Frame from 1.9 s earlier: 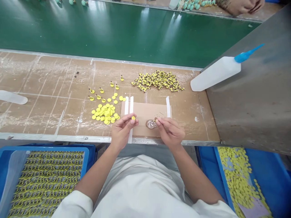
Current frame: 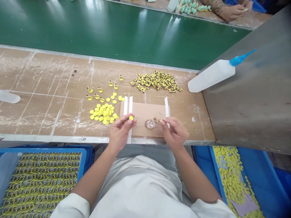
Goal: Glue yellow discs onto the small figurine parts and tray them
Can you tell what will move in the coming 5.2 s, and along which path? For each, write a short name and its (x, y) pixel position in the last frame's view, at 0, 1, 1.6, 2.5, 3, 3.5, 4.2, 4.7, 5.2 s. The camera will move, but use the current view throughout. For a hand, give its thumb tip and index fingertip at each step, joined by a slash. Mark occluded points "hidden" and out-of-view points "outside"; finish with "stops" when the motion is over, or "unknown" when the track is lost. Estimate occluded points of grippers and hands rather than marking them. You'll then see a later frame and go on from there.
yellow disc: (131, 118) (146, 130) (146, 133) (145, 133) (145, 134) (145, 135) (144, 137) stops
small yellow and black figurine part: (158, 121) (157, 129) (153, 133) (149, 133) (149, 135) (148, 136) (147, 138) (151, 138) (150, 139)
left hand: (132, 121)/(130, 115) (146, 135)/(145, 126) (147, 135)/(148, 127) (145, 136)/(144, 128) (145, 137)/(145, 129) (146, 138)/(144, 130) (144, 141)/(144, 131) (145, 144)/(148, 132) (145, 144)/(147, 133)
right hand: (163, 122)/(163, 120) (163, 130)/(166, 126) (158, 135)/(161, 130) (154, 135)/(156, 133) (155, 136)/(156, 135) (153, 137)/(155, 135) (152, 139)/(154, 137) (154, 140)/(159, 138) (153, 141)/(158, 139)

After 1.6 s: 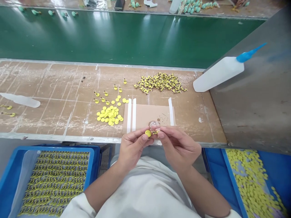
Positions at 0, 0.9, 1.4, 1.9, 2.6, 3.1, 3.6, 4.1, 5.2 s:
yellow disc: (148, 133) (147, 133) (147, 134) (146, 135) (146, 137) (148, 137) (147, 138) (149, 153) (150, 163)
small yellow and black figurine part: (155, 133) (150, 133) (150, 135) (149, 135) (149, 137) (151, 138) (150, 139) (150, 149) (150, 157)
left hand: (148, 135)/(149, 127) (147, 135)/(147, 128) (147, 137)/(147, 130) (147, 138)/(146, 130) (146, 141)/(145, 131) (147, 144)/(149, 131) (147, 144)/(148, 133) (152, 158)/(147, 146) (153, 167)/(147, 153)
right hand: (159, 135)/(162, 130) (156, 135)/(156, 132) (156, 136)/(156, 134) (154, 136)/(155, 134) (153, 139)/(154, 137) (156, 140)/(159, 137) (154, 141)/(158, 138) (153, 150)/(153, 145) (153, 159)/(152, 152)

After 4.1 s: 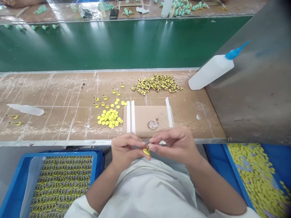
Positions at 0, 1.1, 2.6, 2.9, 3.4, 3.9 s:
yellow disc: (146, 151) (148, 160) (146, 154) (144, 156) (135, 147) (129, 148)
small yellow and black figurine part: (147, 147) (148, 155) (146, 148) (143, 151) (136, 144) (131, 146)
left hand: (150, 155)/(144, 145) (151, 164)/(144, 151) (146, 154)/(143, 145) (142, 156)/(139, 150) (138, 156)/(124, 140) (130, 152)/(117, 142)
right hand: (150, 148)/(150, 143) (151, 156)/(150, 150) (148, 150)/(147, 143) (146, 152)/(145, 146) (138, 144)/(140, 141) (133, 148)/(136, 145)

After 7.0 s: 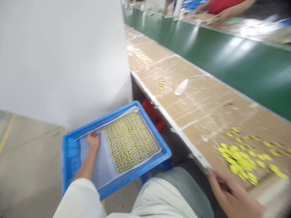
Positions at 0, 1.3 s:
left hand: (99, 130)/(97, 131) (234, 132)/(235, 123)

